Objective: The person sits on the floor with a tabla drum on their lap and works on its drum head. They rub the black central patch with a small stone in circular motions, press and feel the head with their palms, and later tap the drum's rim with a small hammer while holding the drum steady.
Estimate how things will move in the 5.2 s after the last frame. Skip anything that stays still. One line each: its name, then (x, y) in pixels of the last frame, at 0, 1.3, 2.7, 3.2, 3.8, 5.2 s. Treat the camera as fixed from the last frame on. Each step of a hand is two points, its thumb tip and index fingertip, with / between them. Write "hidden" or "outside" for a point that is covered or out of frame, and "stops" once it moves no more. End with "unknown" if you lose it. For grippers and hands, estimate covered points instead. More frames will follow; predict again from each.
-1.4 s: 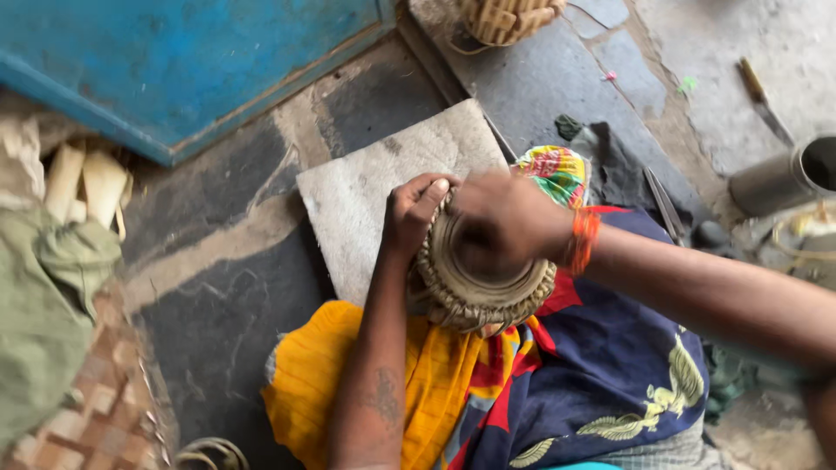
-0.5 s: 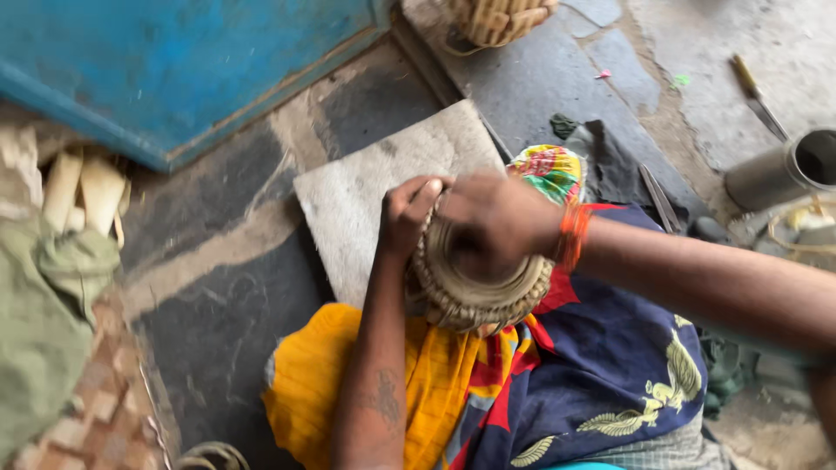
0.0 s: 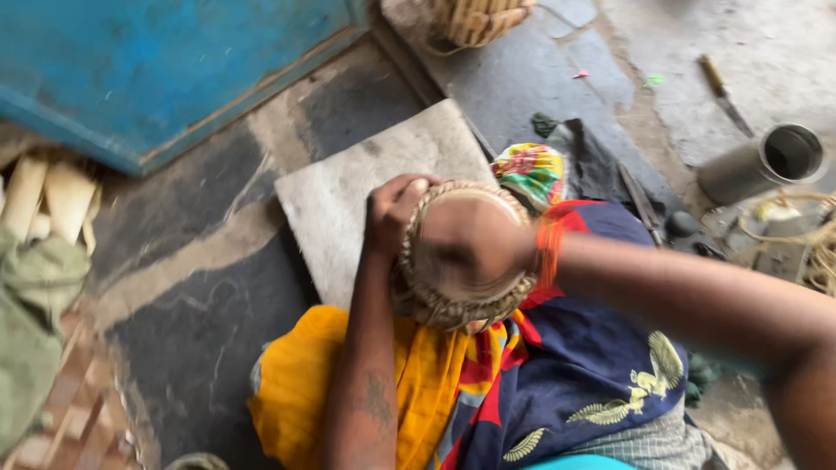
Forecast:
right hand: (441, 277)/(439, 242) (431, 267)/(408, 238) (461, 280)/(461, 249) (450, 259)/(449, 238) (447, 263)/(442, 237) (443, 300)/(440, 277)

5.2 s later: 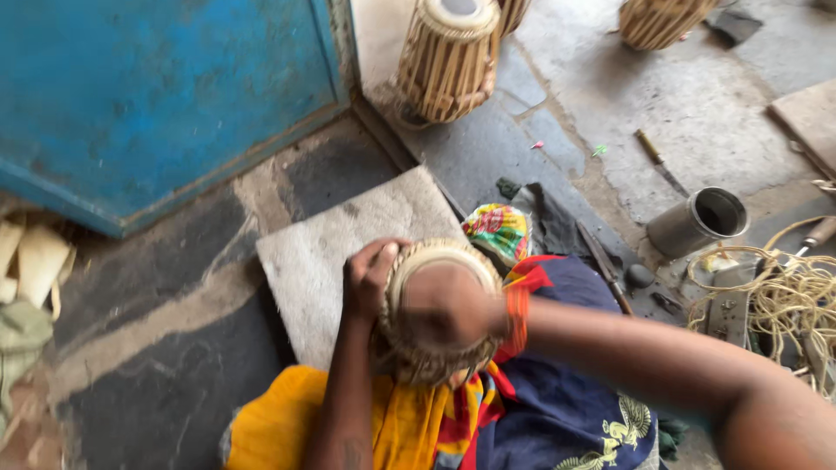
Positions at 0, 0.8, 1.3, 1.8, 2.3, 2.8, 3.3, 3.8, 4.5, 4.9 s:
smooth black rubbing stone: hidden hidden (410, 278) hidden hidden hidden hidden hidden (426, 386) (436, 280)
right hand: (417, 361)/(414, 339) (412, 360)/(416, 330) (416, 329)/(405, 301) (437, 371)/(418, 341) (425, 324)/(424, 294) (425, 328)/(421, 300) (411, 347)/(414, 326) (405, 347)/(393, 327) (431, 356)/(427, 328) (434, 333)/(435, 304)

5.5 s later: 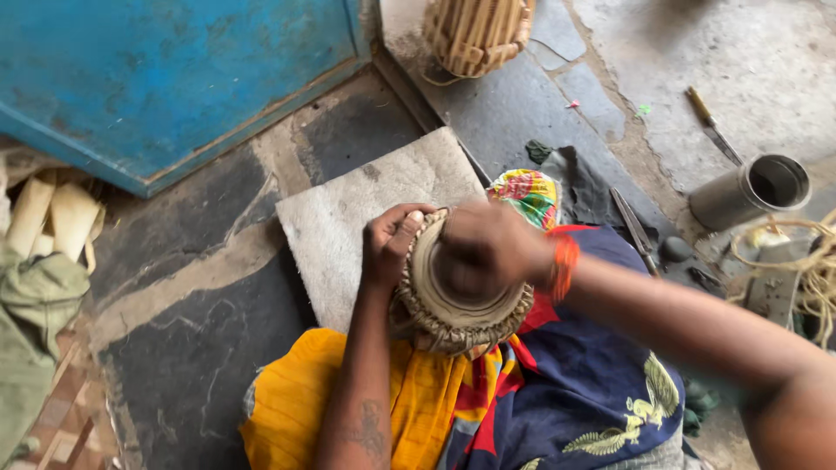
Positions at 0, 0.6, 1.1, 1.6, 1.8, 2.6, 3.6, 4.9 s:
right hand: (453, 295)/(455, 265) (443, 296)/(448, 266) (451, 314)/(448, 287) (445, 294)/(448, 261) (441, 296)/(446, 264) (449, 315)/(453, 286) (423, 292)/(423, 268) (451, 306)/(446, 275)

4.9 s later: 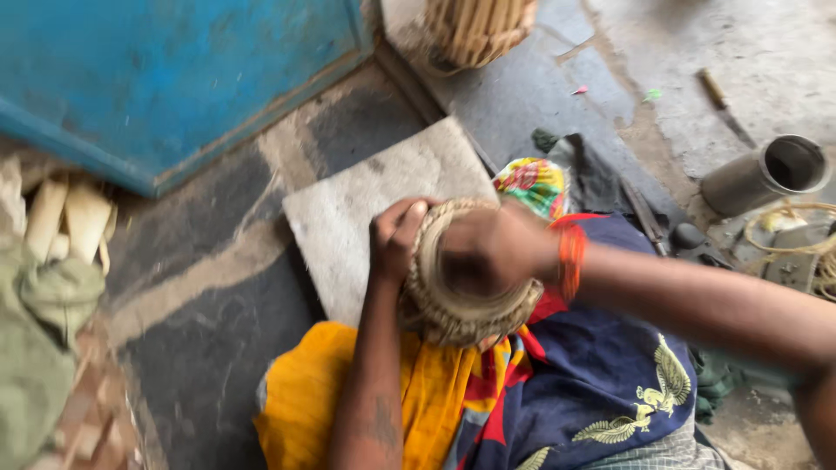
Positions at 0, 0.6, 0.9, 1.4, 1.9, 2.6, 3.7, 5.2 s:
small tabla drum with braided rim: (472, 273) (472, 271) (472, 272) (471, 274) (465, 270) (465, 272) (454, 281) (448, 277)
smooth black rubbing stone: hidden hidden hidden (447, 230) (455, 196) (465, 151) (552, 234) (431, 411)
left hand: (420, 205)/(436, 205) (418, 204)/(434, 203) (418, 207)/(434, 206) (413, 210)/(427, 207) (406, 214)/(423, 211) (407, 216)/(420, 209) (508, 382)/(504, 319) (446, 389)/(421, 367)
right hand: (459, 298)/(453, 267) (475, 298)/(462, 272) (458, 304)/(456, 280) (438, 264)/(446, 239) (426, 314)/(430, 286) (454, 160)/(473, 170) (574, 180)/(553, 203) (503, 338)/(486, 267)

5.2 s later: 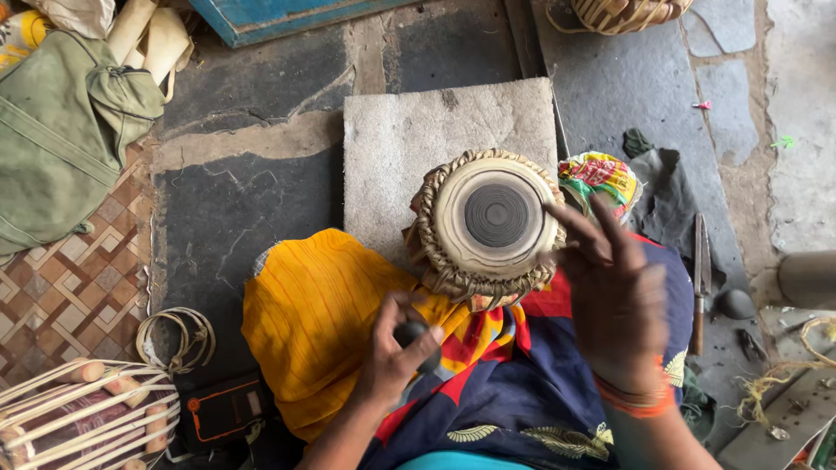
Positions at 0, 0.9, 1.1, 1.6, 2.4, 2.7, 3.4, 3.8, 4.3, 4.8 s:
small tabla drum with braided rim: (491, 225) (492, 228) (494, 228) (494, 229) (496, 236) (500, 240) (495, 233) stops
smooth black rubbing stone: (417, 343) (431, 344) (418, 337) (378, 241) (377, 252) stops
left hand: (439, 331)/(424, 303) (454, 361)/(434, 325) (436, 344)/(416, 319) (386, 237)/(372, 219) (369, 231)/(377, 228) (373, 232)/(378, 227) (372, 230)/(380, 224) (378, 233)/(381, 230) stops
right hand: (519, 304)/(533, 230) (535, 306)/(532, 240) (551, 310)/(555, 242) (521, 318)/(526, 248) (522, 316)/(532, 241) (519, 342)/(515, 273) (582, 299)/(574, 216) (517, 329)/(516, 249) (544, 321)/(546, 232) (530, 286)/(549, 213)

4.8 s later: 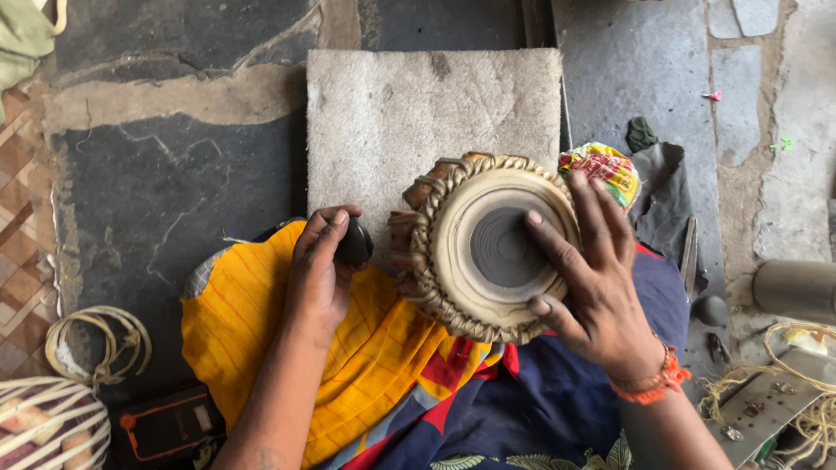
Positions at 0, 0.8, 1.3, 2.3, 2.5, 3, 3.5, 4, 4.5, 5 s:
small tabla drum with braided rim: (494, 247) (496, 247) (496, 247) (496, 247) (496, 247) (489, 240) (490, 222) (471, 203) (454, 191) (442, 185)
smooth black rubbing stone: (351, 242) (351, 246) (353, 246) (346, 257) (345, 256) (372, 215) hidden hidden hidden hidden
left hand: (339, 217)/(352, 216) (337, 219)/(352, 219) (340, 221)/(353, 218) (341, 221)/(356, 216) (342, 219)/(356, 212) (379, 166)/(383, 150) (476, 82)/(476, 67) (489, 87)/(494, 73) (499, 80)/(500, 71) (499, 89)/(510, 76)
right hand: (532, 310)/(559, 220) (634, 303)/(622, 203) (574, 315)/(571, 227) (566, 357)/(589, 229) (538, 322)/(543, 231) (511, 291)/(517, 217) (553, 267)/(550, 195) (474, 272)/(552, 170) (447, 258)/(526, 147) (444, 260)/(533, 152)

